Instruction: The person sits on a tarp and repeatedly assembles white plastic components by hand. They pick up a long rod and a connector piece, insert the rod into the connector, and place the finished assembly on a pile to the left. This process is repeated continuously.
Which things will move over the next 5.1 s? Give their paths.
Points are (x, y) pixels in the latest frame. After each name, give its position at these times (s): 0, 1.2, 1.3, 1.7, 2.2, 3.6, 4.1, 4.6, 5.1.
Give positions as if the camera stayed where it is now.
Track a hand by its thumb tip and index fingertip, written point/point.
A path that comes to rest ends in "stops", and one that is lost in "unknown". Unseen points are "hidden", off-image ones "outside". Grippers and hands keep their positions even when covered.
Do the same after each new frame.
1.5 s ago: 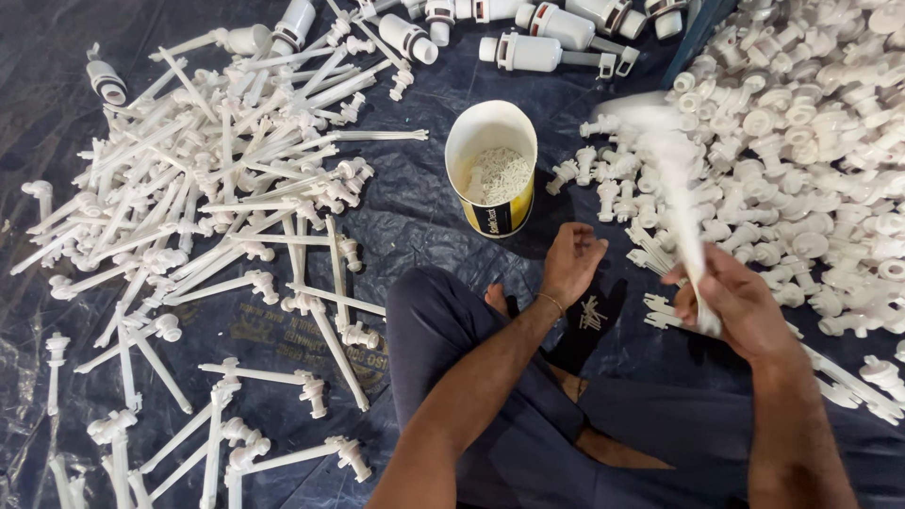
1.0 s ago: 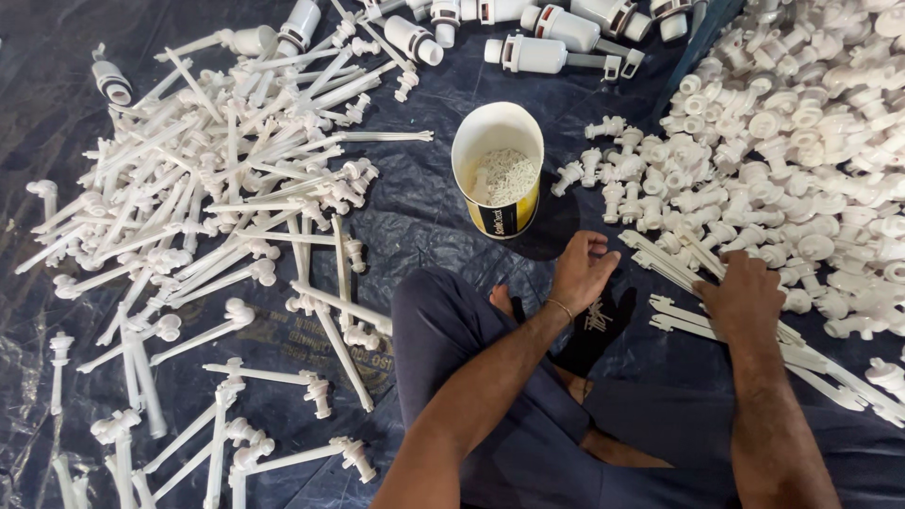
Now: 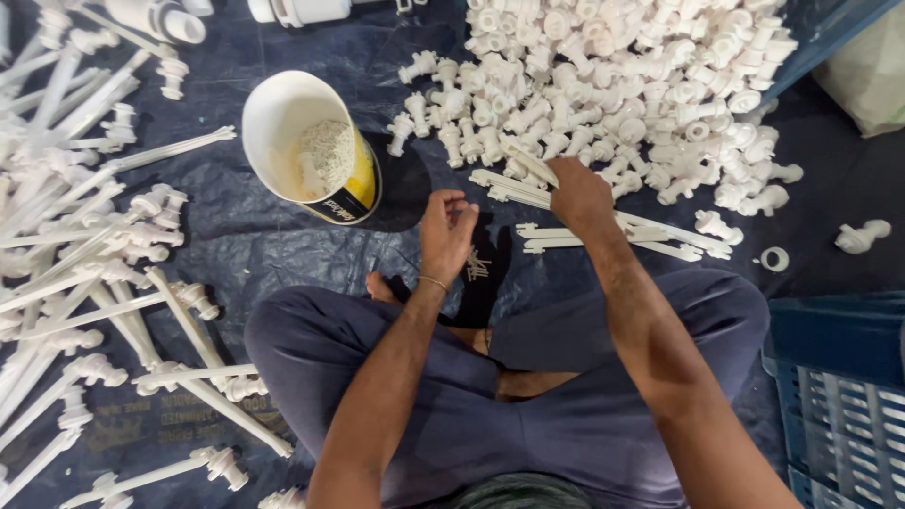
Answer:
long white plastic rod: (534, 164) (523, 197) (514, 211) (508, 215) (517, 224) (605, 241) (595, 225) (523, 174) (522, 176)
white plastic connector: hidden (461, 220) (463, 218) (471, 219) (480, 224) (490, 228) (491, 227) (448, 212) (464, 212)
left hand: (474, 209)/(461, 197) (471, 205)/(468, 201) (473, 209)/(473, 197) (491, 217)/(486, 207) (501, 227)/(494, 212) (507, 230)/(506, 226) (506, 229)/(504, 223) (467, 207)/(462, 203) (479, 211)/(469, 201)
right hand: (559, 191)/(550, 171) (517, 205)/(521, 192) (507, 223)/(510, 209) (508, 218)/(502, 194) (503, 227)/(509, 218) (500, 239)/(522, 221) (497, 240)/(518, 209) (494, 272)/(495, 266) (501, 224)/(501, 212)

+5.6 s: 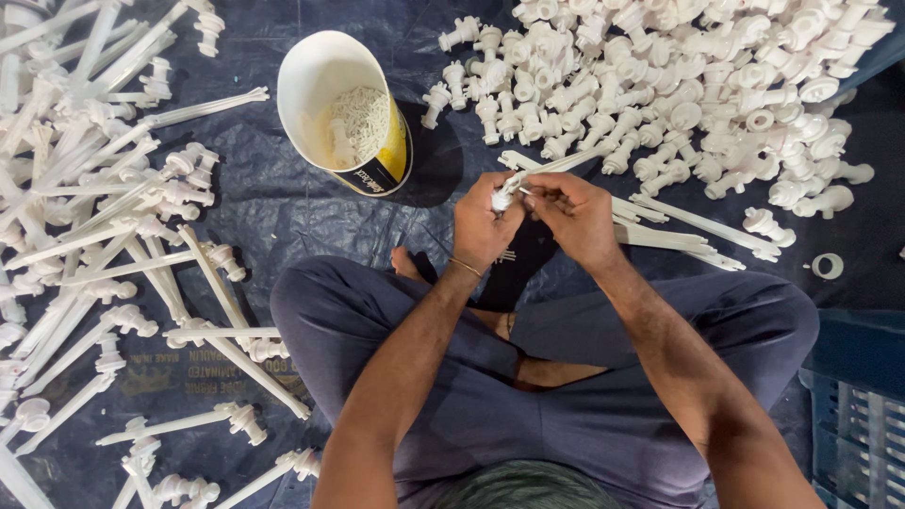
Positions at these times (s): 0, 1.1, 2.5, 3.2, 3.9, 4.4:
long white plastic rod: (563, 164) (565, 171) (617, 203) (556, 212) (555, 159) (399, 173)
white plastic connector: (503, 197) (511, 202) (513, 211) (517, 195) (492, 135) (260, 242)
left hand: (520, 193)/(512, 176) (528, 203)/(516, 180) (500, 196)/(508, 206) (539, 213)/(516, 196) (428, 145)/(428, 152) (478, 168)/(469, 161)
right hand: (532, 199)/(529, 185) (527, 202)/(535, 202) (507, 236)/(526, 193) (518, 210)/(525, 202) (561, 181)/(573, 150) (560, 194)/(540, 185)

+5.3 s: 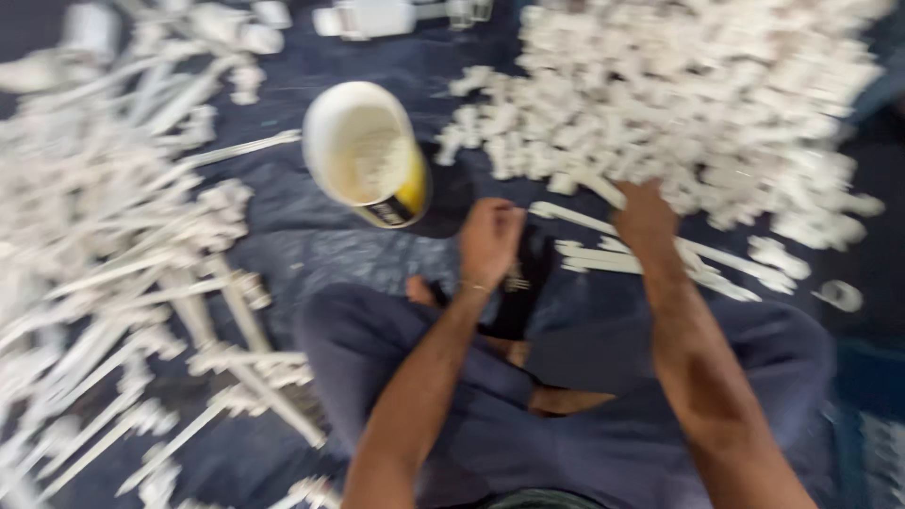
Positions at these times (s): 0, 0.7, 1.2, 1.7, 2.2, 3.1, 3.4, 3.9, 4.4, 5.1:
long white plastic rod: (605, 189) (567, 205) (586, 195) (561, 215) (559, 224) (561, 215) (561, 210) (562, 205) (566, 198) (567, 197)
white plastic connector: hidden (534, 204) (519, 207) (527, 218) (536, 229) (540, 224) (538, 218) (534, 207) (541, 209) (544, 206)
left hand: (517, 212)/(507, 207) (550, 219)/(533, 184) (526, 201)/(525, 193) (538, 218)/(544, 205) (550, 238)/(543, 221) (554, 231)/(551, 219) (550, 225)/(549, 217) (547, 213)/(544, 202) (554, 211)/(553, 199) (559, 211)/(556, 194)
right hand: (619, 212)/(619, 183) (558, 207)/(551, 213) (575, 209)/(583, 198) (555, 225)/(553, 208) (546, 242)/(565, 220) (548, 238)/(569, 216) (554, 239)/(565, 221) (527, 218)/(539, 198) (532, 218)/(544, 203) (540, 214)/(551, 205)

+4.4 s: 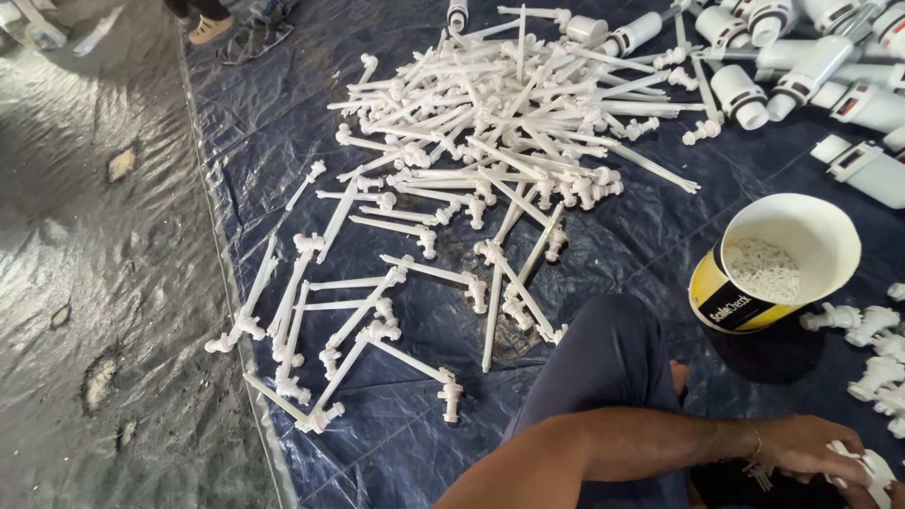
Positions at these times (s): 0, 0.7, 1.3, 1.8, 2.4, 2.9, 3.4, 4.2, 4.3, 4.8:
long white plastic rod: (884, 481) (883, 481) (877, 480) (874, 476) (879, 428) outside outside outside outside outside
white plastic connector: (844, 458) (848, 460) (844, 459) (844, 459) (805, 391) (830, 414) (836, 421) (839, 432) (839, 431) (848, 446)
left hand: (867, 476)/(863, 464) (872, 483)/(868, 464) (869, 479)/(870, 459) (869, 478)/(868, 458) (839, 418)/(816, 397) (853, 427)/(844, 420) (858, 439)/(849, 430) (862, 448)/(859, 439) (861, 447)/(856, 437) (869, 462)/(871, 451)
right hand: (818, 452)/(845, 456) (830, 459)/(850, 466) (829, 458)/(844, 467) (840, 455)/(851, 468) (875, 496)/outside (807, 497)/(805, 471) (806, 497)/(799, 484) (802, 502)/(803, 497) (805, 508)/(812, 503) outside

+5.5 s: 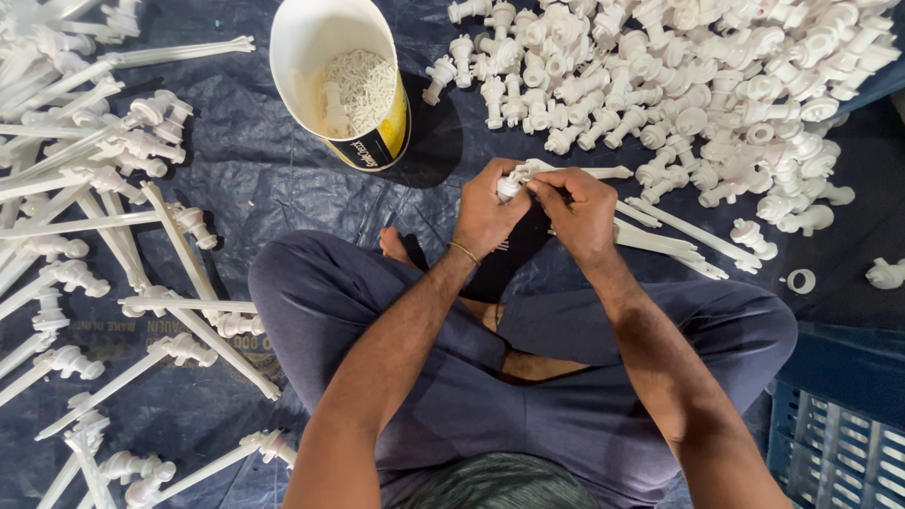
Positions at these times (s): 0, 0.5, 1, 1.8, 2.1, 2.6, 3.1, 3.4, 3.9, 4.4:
long white plastic rod: (580, 173) (580, 161) (574, 148) (635, 222) (634, 220) (628, 175) hidden hidden hidden hidden
white plastic connector: (511, 184) (514, 187) (519, 188) (538, 207) (542, 209) hidden hidden hidden hidden hidden
long white plastic rod: (601, 198) (601, 198) (601, 198) (601, 198) (601, 198) (601, 198) (601, 198) (607, 180) (612, 178) (567, 188)
left hand: (528, 186)/(522, 168) (531, 189)/(519, 166) (533, 200)/(528, 167) (555, 224)/(554, 174) (552, 228)/(559, 173) (490, 144)/(449, 116) (498, 150)/(478, 131) (508, 156)/(491, 138) (515, 170)/(504, 150) (514, 163)/(507, 131)
right hand: (534, 181)/(538, 173) (525, 186)/(534, 187) (530, 190)/(540, 184) (538, 224)/(558, 208) (544, 216)/(559, 214) (612, 163)/(631, 137) (593, 174)/(602, 154) (581, 168)/(573, 142) (565, 155)/(576, 133) (540, 164)/(551, 144)

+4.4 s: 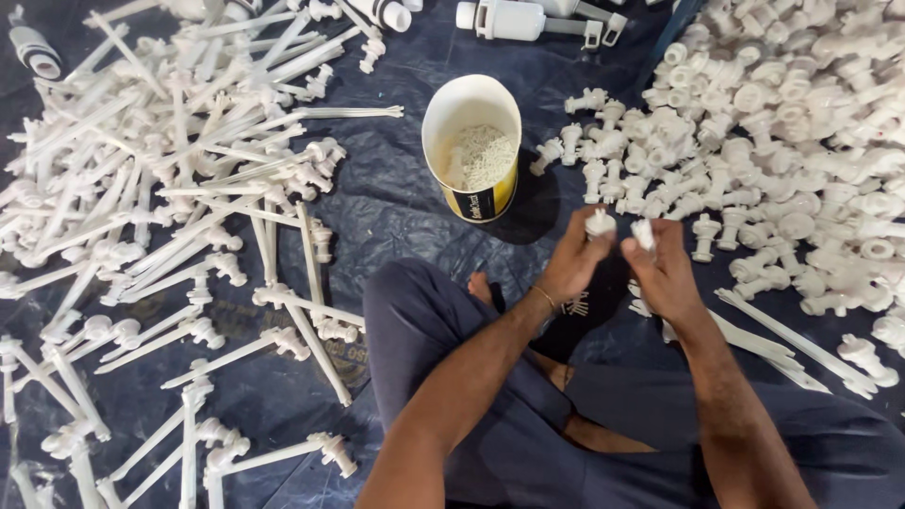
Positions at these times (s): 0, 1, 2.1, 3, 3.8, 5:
long white plastic rod: (653, 269) (701, 293) (651, 206) (668, 209) (667, 229) (682, 279)
white plastic connector: (600, 225) (612, 257) (574, 219) (577, 224) (589, 238) (613, 256)
left hand: (605, 238)/(604, 211) (631, 266)/(632, 250) (586, 223)/(579, 220) (593, 230)/(586, 223) (608, 246)/(604, 229) (626, 255)/(617, 245)
right hand: (629, 242)/(644, 228) (612, 275)/(648, 255) (593, 297)/(589, 286) (625, 250)/(624, 241) (615, 245)/(620, 237) (620, 268)/(634, 253)

